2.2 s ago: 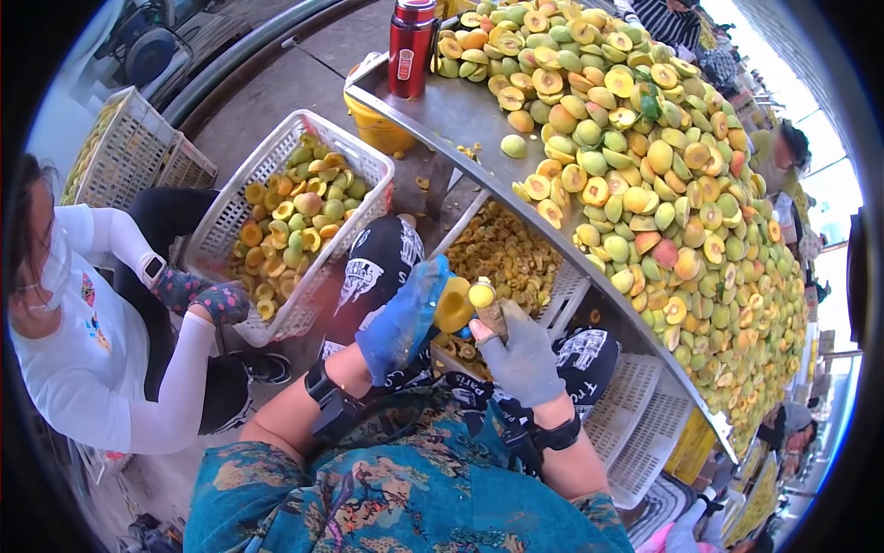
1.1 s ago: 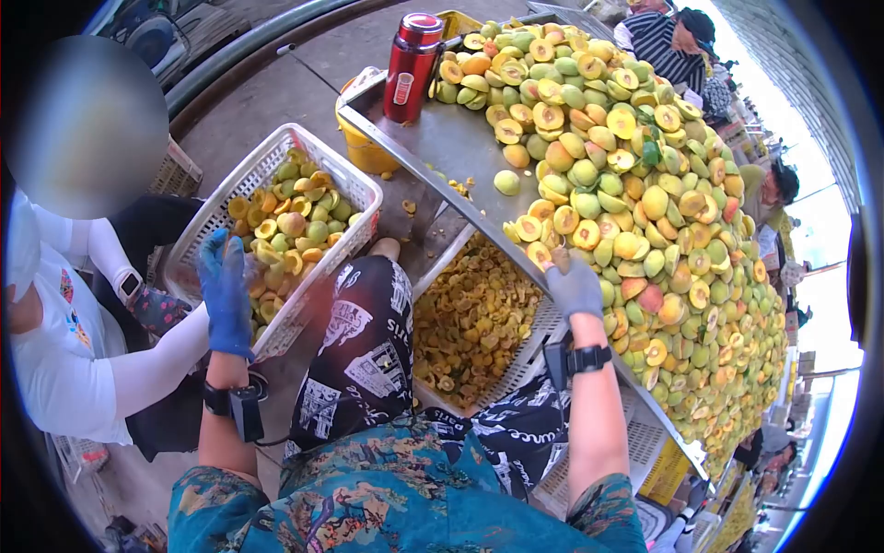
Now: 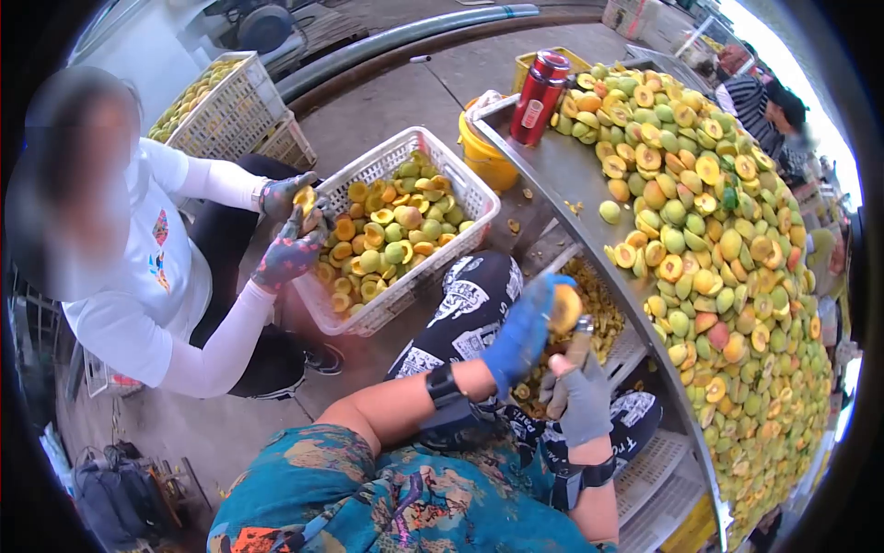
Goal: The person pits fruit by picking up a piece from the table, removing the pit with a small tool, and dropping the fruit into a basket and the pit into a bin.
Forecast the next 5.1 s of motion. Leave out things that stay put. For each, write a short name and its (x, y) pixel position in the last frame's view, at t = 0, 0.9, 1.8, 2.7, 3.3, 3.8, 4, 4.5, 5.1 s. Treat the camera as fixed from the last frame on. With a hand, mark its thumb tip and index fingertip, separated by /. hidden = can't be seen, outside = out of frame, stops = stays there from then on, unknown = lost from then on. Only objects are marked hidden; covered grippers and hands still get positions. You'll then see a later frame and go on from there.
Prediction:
metal pitting tool with wrapped handle: (579, 344) (559, 362) (556, 379) (584, 347) (640, 258) (642, 251) (641, 279) (573, 352) (561, 366)
orange-yellow peach half: (562, 308) (570, 328) (570, 353) (558, 343) (393, 229) hidden hidden hidden hidden
yellow-green peach half: hidden hidden hidden hidden hidden (626, 253) (606, 282) (572, 330) (572, 338)
left hand: (548, 284)/(569, 286) (568, 318)/(578, 304) (583, 308)/(593, 343) (569, 327)/(564, 323) (383, 214)/(367, 201) (515, 242)/(514, 218) (570, 259)/(582, 246) (558, 282)/(587, 303) (559, 284)/(584, 322)
right hand: (561, 356)/(561, 347) (540, 373)/(567, 358) (553, 397)/(537, 408) (580, 358)/(599, 337) (630, 263)/(644, 255) (629, 254)/(645, 245) (614, 282)/(619, 284) (558, 367)/(572, 352) (546, 379)/(557, 364)

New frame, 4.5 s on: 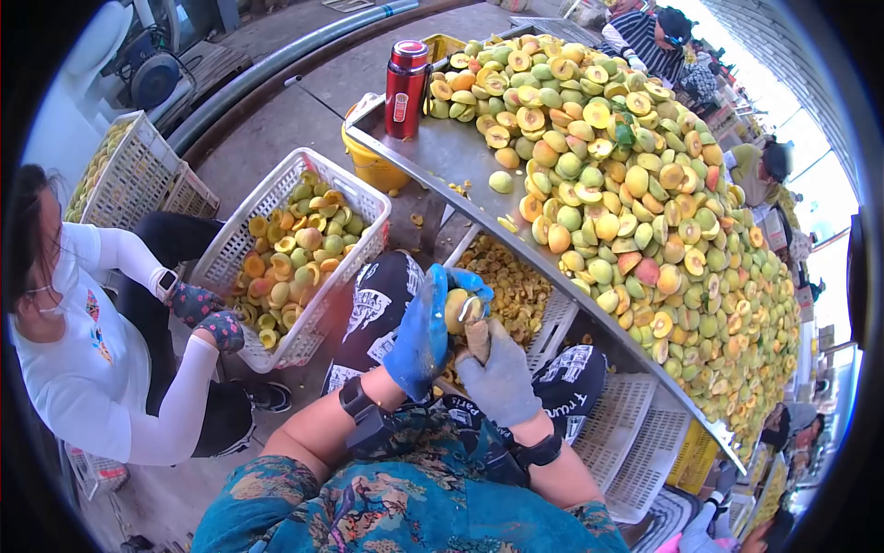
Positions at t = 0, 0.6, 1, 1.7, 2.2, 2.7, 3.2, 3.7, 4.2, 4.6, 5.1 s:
metal pitting tool with wrapped handle: (475, 332) (468, 349) (473, 353) (475, 367) (479, 368) (523, 328) (500, 327) (513, 318) (566, 238) (570, 232) (516, 303)
yellow-green peach half: (461, 311) (461, 320) (470, 324) (479, 340) (487, 324) (493, 317) (457, 310) (453, 314) hidden hidden hidden
orange peach half: hidden hidden hidden hidden hidden hidden hidden hidden (558, 236) (558, 235) (488, 295)
left hand: (431, 269)/(472, 280) (428, 270)/(473, 300) (462, 279)/(486, 310) (498, 294)/(491, 341) (477, 267)/(503, 311) (489, 294)/(502, 290) (458, 309)/(466, 292) (453, 309)/(459, 287) (293, 240)/(271, 213) (388, 239)/(382, 212) (460, 270)/(489, 265)
right hand: (463, 350)/(476, 332) (455, 365)/(464, 347) (460, 363)/(467, 351) (459, 391)/(454, 390) (463, 390)/(461, 379) (525, 332)/(506, 333) (488, 344)/(499, 326) (500, 322)/(512, 313) (552, 247)/(572, 233) (554, 242)/(568, 231) (496, 311)/(485, 313)

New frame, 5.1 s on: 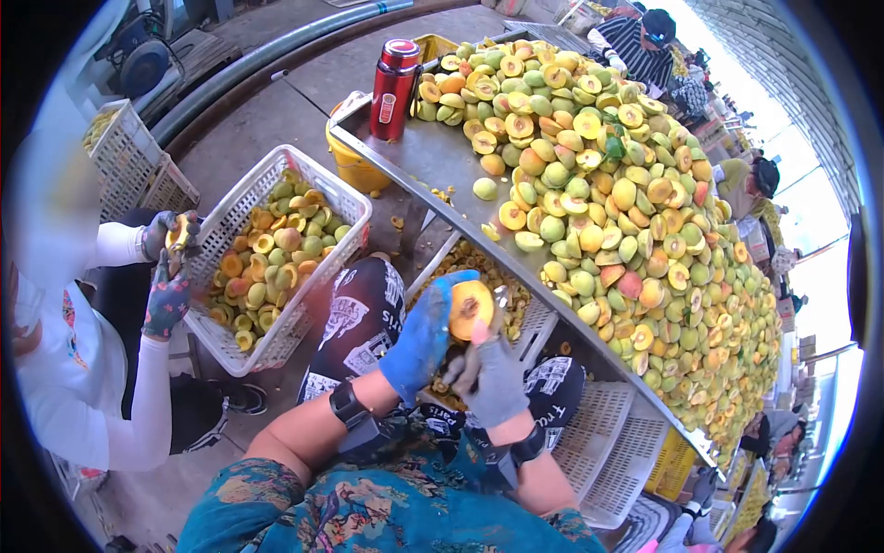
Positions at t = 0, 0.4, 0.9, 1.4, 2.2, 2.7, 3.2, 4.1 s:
metal pitting tool with wrapped handle: (497, 318) (452, 374) (444, 381) (439, 393) (466, 378) (437, 384) (493, 325) (483, 313)
orange peach half: (470, 310) (426, 345) (426, 363) (426, 375) (467, 349) (449, 304) (458, 294) (459, 287)
left hand: (442, 284)/(472, 278) (408, 284)/(445, 316) (420, 295)/(451, 341) (456, 315)/(456, 359) (472, 308)/(496, 341) (433, 261)/(469, 279) (461, 287)/(458, 263) (462, 288)/(457, 263)
right hand: (477, 326)/(466, 327) (439, 388)/(452, 366) (433, 393)/(449, 380) (432, 406)/(442, 404) (460, 400)/(451, 409) (433, 394)/(440, 370) (481, 340)/(479, 337) (472, 322)/(476, 317)

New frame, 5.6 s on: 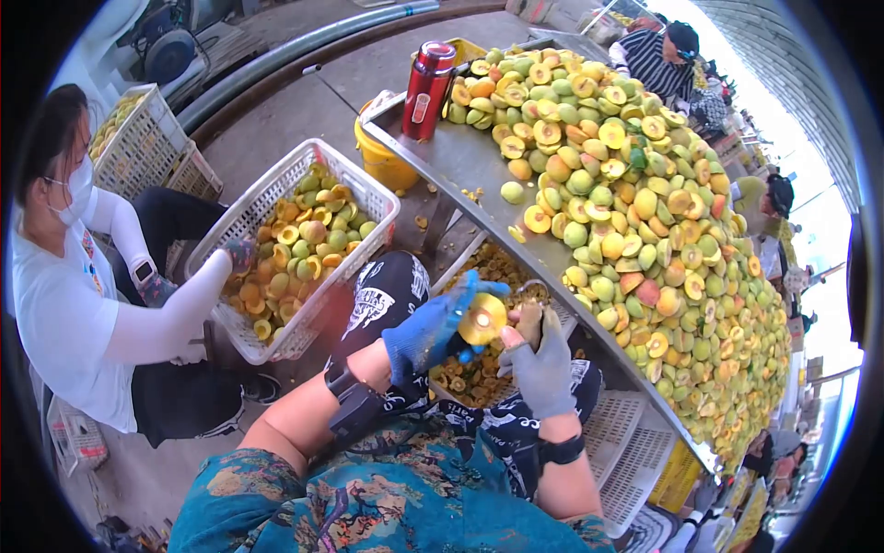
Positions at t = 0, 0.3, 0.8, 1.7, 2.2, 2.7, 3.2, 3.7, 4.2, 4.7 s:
metal pitting tool with wrapped handle: (530, 317) (504, 363) (491, 387) (482, 390) (508, 339) (519, 315) (576, 268) (582, 278) (524, 337) (470, 365)
yellow-green peach half: (481, 319) (482, 320) (482, 341) (481, 345) (462, 332) (469, 337) (290, 246) hidden hidden hidden
yellow peach half: (576, 276) (576, 276) (576, 276) (576, 276) (576, 276) (576, 276) (568, 276) (553, 287) (462, 305) (475, 338)
left hand: (474, 278)/(502, 294) (469, 311)/(500, 294) (485, 360)/(515, 336) (492, 295)/(514, 333) (461, 330)/(478, 305) (477, 302)/(476, 306) (278, 229)/(290, 230) (320, 226)/(331, 219) (447, 279)/(480, 285) (455, 314)/(489, 314)
right hand: (504, 333)/(515, 322) (491, 378)/(492, 368) (468, 398)/(477, 380) (463, 403)/(462, 401) (504, 347)/(503, 348) (509, 319)/(522, 315) (571, 279)/(576, 263) (564, 285)/(565, 283) (500, 350)/(495, 351) (453, 383)/(460, 368)

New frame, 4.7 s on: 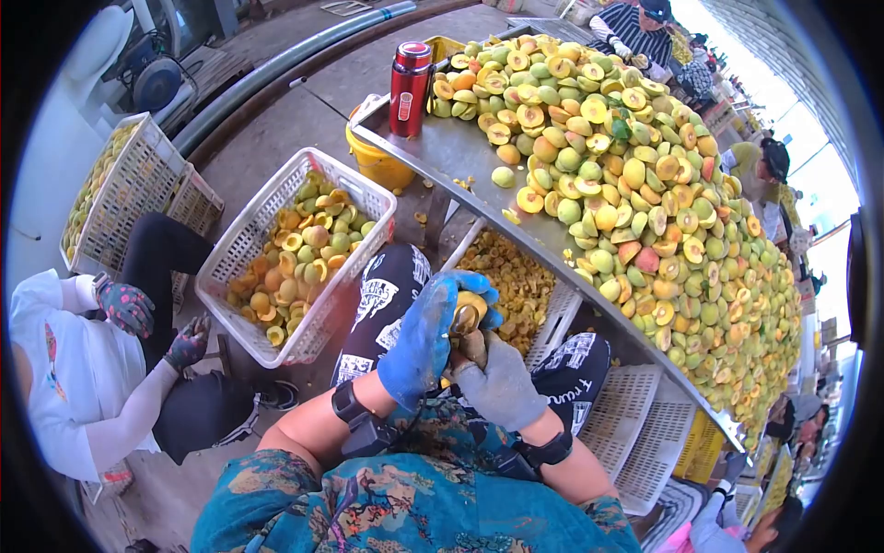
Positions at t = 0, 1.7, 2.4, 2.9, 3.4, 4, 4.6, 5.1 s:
metal pitting tool with wrapped handle: (471, 339) (534, 279) (529, 195) (514, 245) (464, 316) (443, 337) (465, 337) (496, 343)
yellow peach half: (470, 307) (422, 266) hidden hidden hidden hidden hidden hidden
orange peach half: (529, 199) (529, 199) (522, 194) (483, 239) (430, 284) (431, 305) (462, 300) (501, 304)
left hand: (447, 285)/(482, 285) (406, 258)/(412, 239) (336, 210)/(328, 198) (483, 274)/(476, 220) (442, 284)/(442, 252) (393, 277)/(444, 280) (445, 256)/(477, 278) (502, 280)/(512, 287)
right hand: (456, 357)/(463, 344) (526, 287)/(541, 279) (516, 204)/(532, 191) (498, 253)/(488, 257) (449, 336)/(466, 324) (433, 354)/(450, 338) (457, 355)/(461, 366) (491, 342)/(484, 342)

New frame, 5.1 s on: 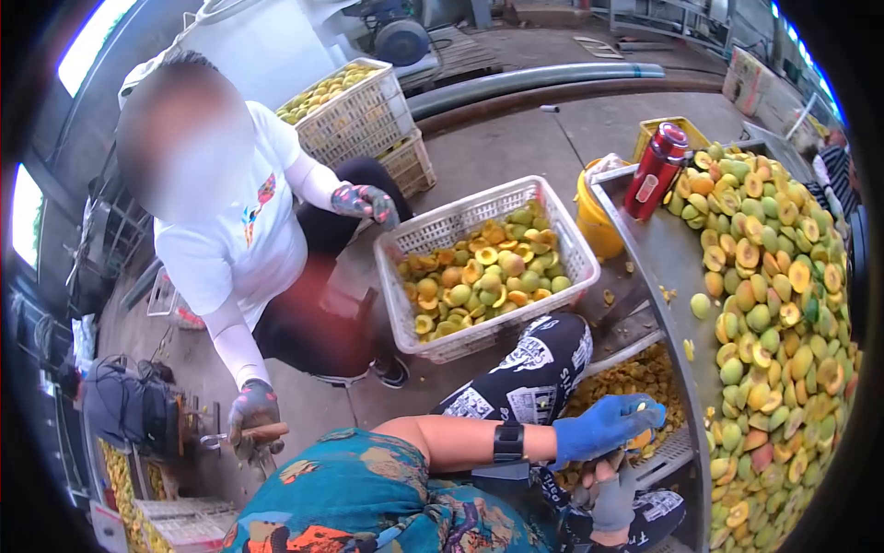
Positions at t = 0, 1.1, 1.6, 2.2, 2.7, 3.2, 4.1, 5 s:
metal pitting tool with wrapped handle: (608, 465) (578, 492) (601, 512) (653, 495) (662, 485) (648, 467) (651, 456) (655, 489)
orange peach half: (637, 435) (603, 476) (625, 455) (639, 441) (635, 444) (600, 434) (579, 408) (625, 472)
left hand: (653, 417)/(655, 426) (634, 440)/(637, 460) (648, 424)/(654, 433) (659, 424)/(661, 418) (658, 443)/(667, 429) (632, 425)/(649, 410) (615, 397)/(627, 398) (647, 432)/(647, 449)
right hand: (605, 462)/(598, 457) (584, 504)/(557, 505) (625, 528)/(584, 517) (697, 486)/(661, 479) (698, 479)/(667, 464) (690, 457)/(648, 453) (685, 439)/(649, 436) (676, 480)/(657, 474)

